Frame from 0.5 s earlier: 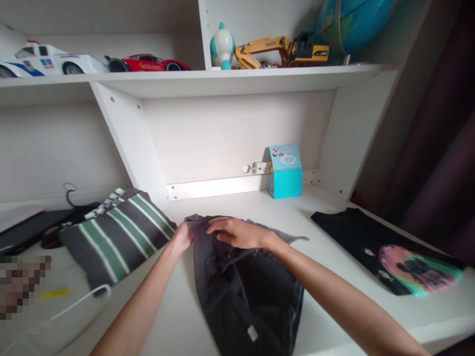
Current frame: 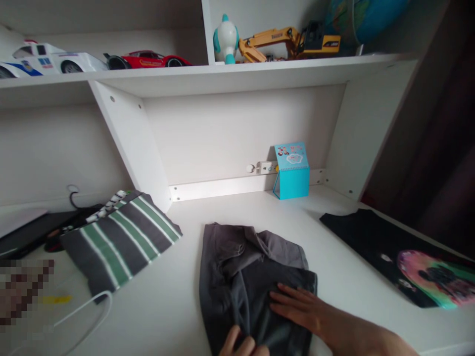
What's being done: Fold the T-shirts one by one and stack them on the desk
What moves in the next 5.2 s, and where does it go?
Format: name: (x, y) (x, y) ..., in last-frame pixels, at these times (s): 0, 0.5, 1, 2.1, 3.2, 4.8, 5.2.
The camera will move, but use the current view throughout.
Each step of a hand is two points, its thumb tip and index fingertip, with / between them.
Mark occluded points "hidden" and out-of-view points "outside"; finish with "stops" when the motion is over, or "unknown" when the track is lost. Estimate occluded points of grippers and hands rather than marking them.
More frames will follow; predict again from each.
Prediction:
dark gray CHINA print T-shirt: (252, 289) (261, 318) (257, 230) (246, 271) (249, 260) (270, 257) (259, 269)
right hand: outside/(272, 312) (346, 334)/(364, 334) (337, 242)/(307, 227) (262, 225)/(265, 214) (197, 336)/(205, 307) (248, 320)/(240, 300) (257, 329)/(240, 318)

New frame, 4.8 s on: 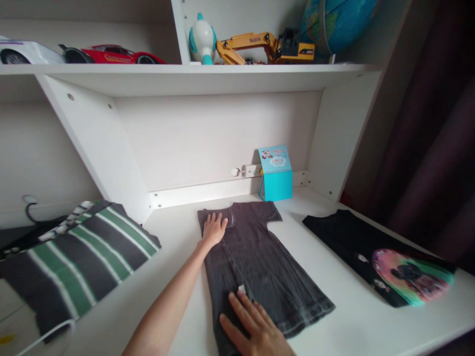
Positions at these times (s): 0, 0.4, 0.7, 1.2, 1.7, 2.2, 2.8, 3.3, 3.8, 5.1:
dark gray CHINA print T-shirt: (254, 267) (244, 280) (246, 286) (248, 283) (238, 290) (230, 291) (222, 292) (224, 296) (225, 328) (223, 277)
left hand: (226, 219)/(221, 213) (214, 230)/(218, 224) (213, 232)/(216, 225) (212, 231)/(214, 221) (201, 222)/(197, 210) (209, 228)/(211, 222) (214, 233)/(214, 225) outside/(233, 350) outside (192, 248)/(189, 245)
right hand: (229, 343)/(220, 321) outside/(214, 349) (272, 222)/(274, 219) (263, 213)/(266, 212) (215, 225)/(218, 218) (275, 311)/(268, 309) outside/(237, 299) outside/(245, 344) outside/(265, 353) (238, 233)/(240, 229)

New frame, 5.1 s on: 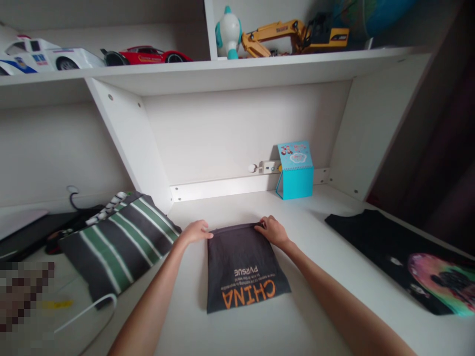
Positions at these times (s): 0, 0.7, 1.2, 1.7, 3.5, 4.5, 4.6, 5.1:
dark gray CHINA print T-shirt: (243, 267) (256, 260) (264, 251) (268, 265) (420, 253) stops
green and gray striped T-shirt: (120, 244) (120, 244) (120, 244) (120, 244) (120, 244) (135, 242) (203, 238) (305, 291)
left hand: (214, 238)/(210, 235) (205, 238)/(216, 236) (241, 269)/(251, 274) (238, 262)/(240, 249) (253, 226)/(256, 223) (192, 204)/(196, 207) (268, 234)/(273, 240) (321, 236)/(321, 241)
right hand: (257, 226)/(259, 223) (281, 271)/(271, 267) (282, 264)/(278, 271) (290, 255)/(289, 251) (379, 248)/(371, 242) (326, 240)/(321, 240) (300, 260)/(295, 244) (336, 285)/(324, 257)

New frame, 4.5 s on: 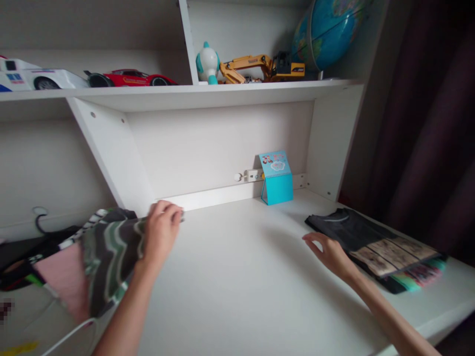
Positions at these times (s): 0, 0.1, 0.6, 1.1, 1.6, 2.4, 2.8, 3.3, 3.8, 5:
green and gray striped T-shirt: (119, 259) (190, 247) (279, 282) (257, 243) (238, 208) (265, 300) (255, 285) (259, 281) (252, 284) (256, 280)
left hand: (178, 216)/(183, 219) (249, 238)/(254, 243) (288, 233)/(290, 238) unknown
right hand: (305, 240)/(301, 241) (282, 261)/(277, 247) (305, 275)/(295, 252) unknown

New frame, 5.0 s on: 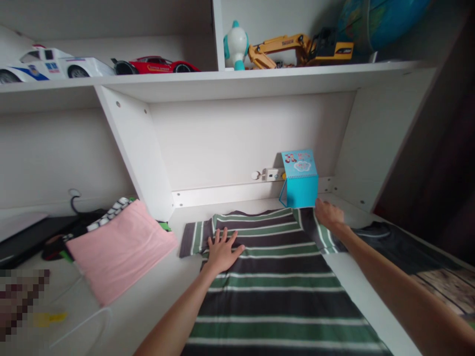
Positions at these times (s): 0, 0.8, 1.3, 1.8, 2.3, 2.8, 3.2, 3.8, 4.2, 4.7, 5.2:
green and gray striped T-shirt: (271, 287) (254, 274) (264, 275) (266, 286) (285, 285) (289, 282) (285, 286) (274, 285) (277, 288) stops
right hand: (309, 212)/(312, 207) (258, 229)/(263, 217) (212, 326)/(209, 310) outside (262, 347)/(263, 346) unknown

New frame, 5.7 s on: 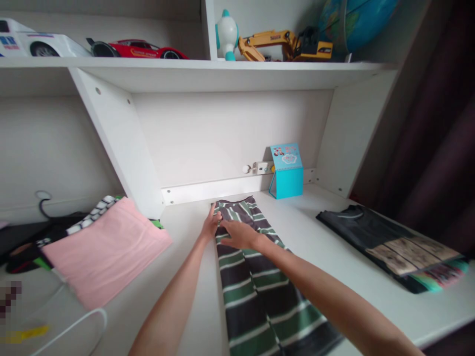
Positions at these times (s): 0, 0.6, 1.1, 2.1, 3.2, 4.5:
left hand: (220, 212)/(219, 204) (225, 216)/(228, 215) (225, 217)/(228, 215) (249, 219)/(240, 210) (222, 208)/(217, 204) unknown
right hand: (224, 238)/(223, 224) (316, 295)/(306, 270) (349, 335)/(317, 307) (292, 320)/(278, 281) (293, 322)/(279, 283) unknown

